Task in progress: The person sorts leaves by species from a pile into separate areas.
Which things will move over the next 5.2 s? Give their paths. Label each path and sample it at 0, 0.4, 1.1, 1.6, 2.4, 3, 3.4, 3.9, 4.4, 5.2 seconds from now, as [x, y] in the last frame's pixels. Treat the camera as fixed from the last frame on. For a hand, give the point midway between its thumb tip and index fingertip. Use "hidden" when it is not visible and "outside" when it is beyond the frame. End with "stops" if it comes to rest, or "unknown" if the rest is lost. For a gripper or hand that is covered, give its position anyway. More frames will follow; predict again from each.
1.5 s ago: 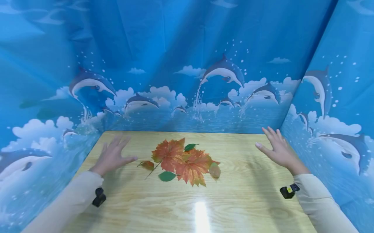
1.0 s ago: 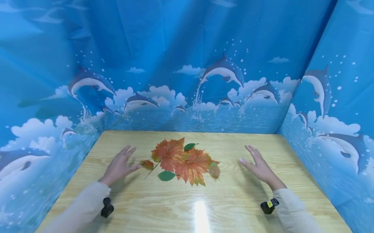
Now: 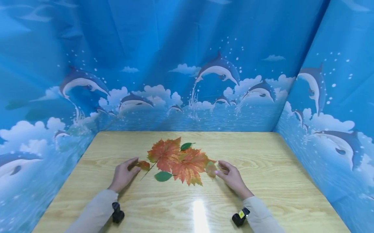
small yellow-orange leaf: [211, 170] [210, 169] [210, 171] [210, 171] [210, 170] [226, 180] [234, 188] stops
small yellow-orange leaf: [144, 166] [145, 166] [145, 166] [145, 165] [145, 166] [145, 165] [145, 165] [145, 165] [145, 164] [199, 170]
left hand: [138, 163] [138, 164] [137, 163] [137, 163] [137, 162] [138, 163] [138, 162] [138, 162] [138, 160] [195, 173]
right hand: [217, 166] [214, 166] [213, 168] [214, 168] [214, 166] [229, 174] [236, 183] stops

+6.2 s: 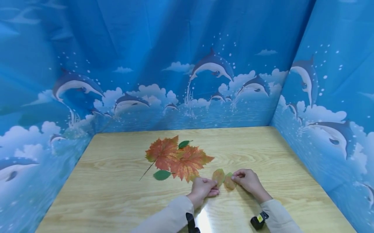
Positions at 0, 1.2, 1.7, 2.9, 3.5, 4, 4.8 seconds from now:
left hand: [217, 184] [222, 185] [222, 185] [212, 188] [163, 162] [156, 174] [157, 176]

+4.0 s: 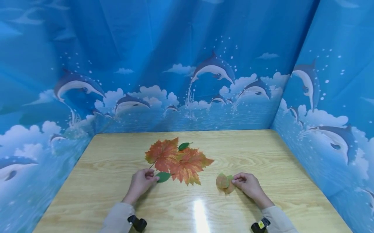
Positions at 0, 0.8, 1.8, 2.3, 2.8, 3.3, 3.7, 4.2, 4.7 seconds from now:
right hand: [233, 181] [233, 181] [232, 164] [207, 139] [197, 139] [192, 141] [189, 143] [189, 142] [190, 145]

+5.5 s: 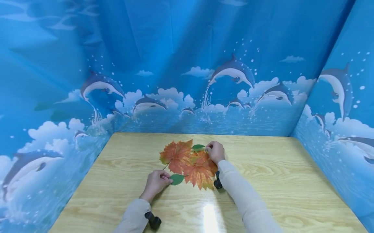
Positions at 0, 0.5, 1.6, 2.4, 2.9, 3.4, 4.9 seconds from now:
oval green leaf: [177, 179] [177, 179] [177, 179] [176, 179] [194, 161] [233, 158] [244, 171]
dark green leaf: [198, 148] [214, 139] [249, 167] stops
left hand: [171, 180] [171, 181] [170, 180] [170, 181] [188, 163] [227, 160] [238, 174]
right hand: [206, 148] [223, 141] [260, 172] stops

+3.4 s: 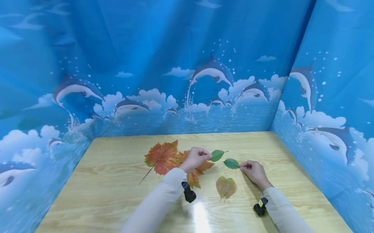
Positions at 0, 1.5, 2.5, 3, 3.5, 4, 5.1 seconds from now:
oval green leaf: [217, 155] [228, 167] stops
left hand: [212, 157] [223, 170] [223, 170] [223, 170] [217, 156] [168, 156] [146, 175]

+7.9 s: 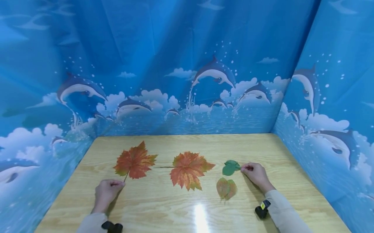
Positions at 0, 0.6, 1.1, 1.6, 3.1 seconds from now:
right hand: [242, 168] [204, 153] [171, 163] [164, 166] [165, 171]

